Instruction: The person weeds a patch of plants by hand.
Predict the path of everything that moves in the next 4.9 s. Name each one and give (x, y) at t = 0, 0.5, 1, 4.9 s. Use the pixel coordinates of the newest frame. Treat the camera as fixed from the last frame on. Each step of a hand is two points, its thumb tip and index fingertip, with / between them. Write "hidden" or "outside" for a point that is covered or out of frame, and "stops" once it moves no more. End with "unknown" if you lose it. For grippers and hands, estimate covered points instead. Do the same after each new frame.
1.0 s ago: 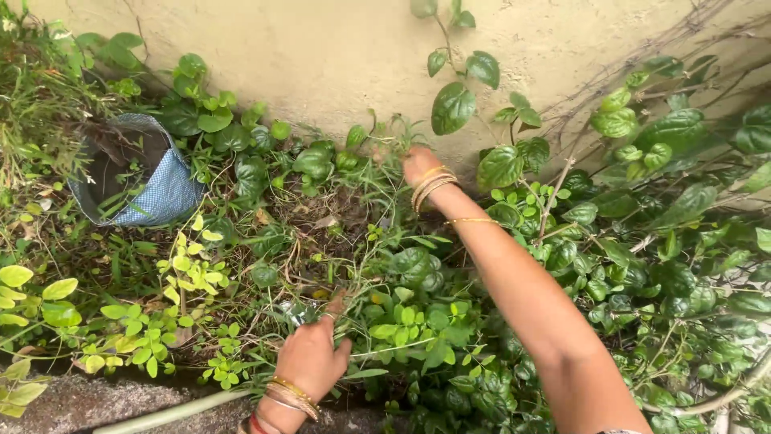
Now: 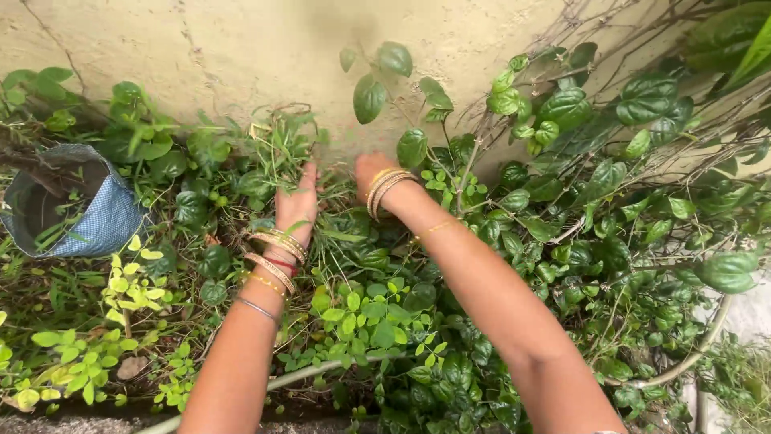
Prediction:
bunch of grassy weeds: (287, 163) (283, 172) (280, 178) (126, 320)
left hand: (313, 165)/(320, 178) (308, 176)/(316, 181) (300, 184)/(311, 186) (173, 317)/(181, 318)
right hand: (362, 190)/(358, 166) (339, 208)/(348, 188) (350, 203)/(351, 198) (339, 202)/(345, 202)

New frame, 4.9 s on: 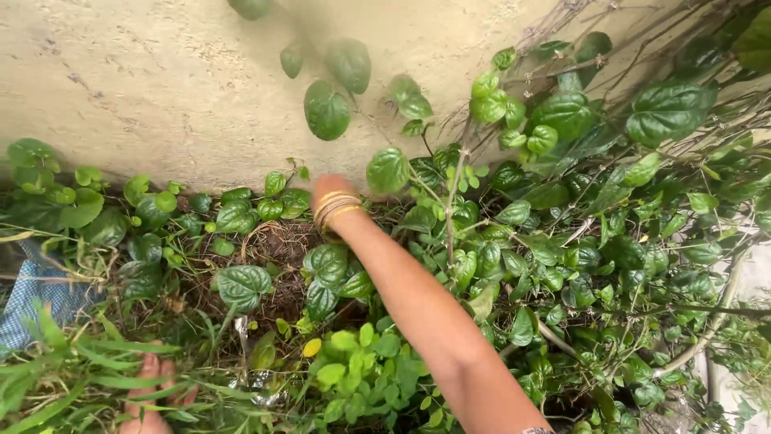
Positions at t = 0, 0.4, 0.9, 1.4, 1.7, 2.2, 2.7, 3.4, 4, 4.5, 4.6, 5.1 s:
bunch of grassy weeds: (90, 376) (98, 390) (119, 376) (143, 361) (139, 342) (156, 344) (224, 301) (217, 313) (187, 325) (196, 318) (194, 322) (201, 316)
left hand: (147, 363)/(158, 359) (176, 376)/(186, 360) unknown
right hand: (316, 204)/(323, 202) (344, 214)/(356, 212) (342, 205)/(340, 201) (335, 220)/(333, 218) (268, 242)/(260, 249) (238, 321)/(229, 294) (388, 197)/(389, 203) (325, 199)/(322, 200) (245, 302)/(226, 287) (354, 227)/(354, 227) (353, 227)/(353, 228) (335, 211)/(329, 214)

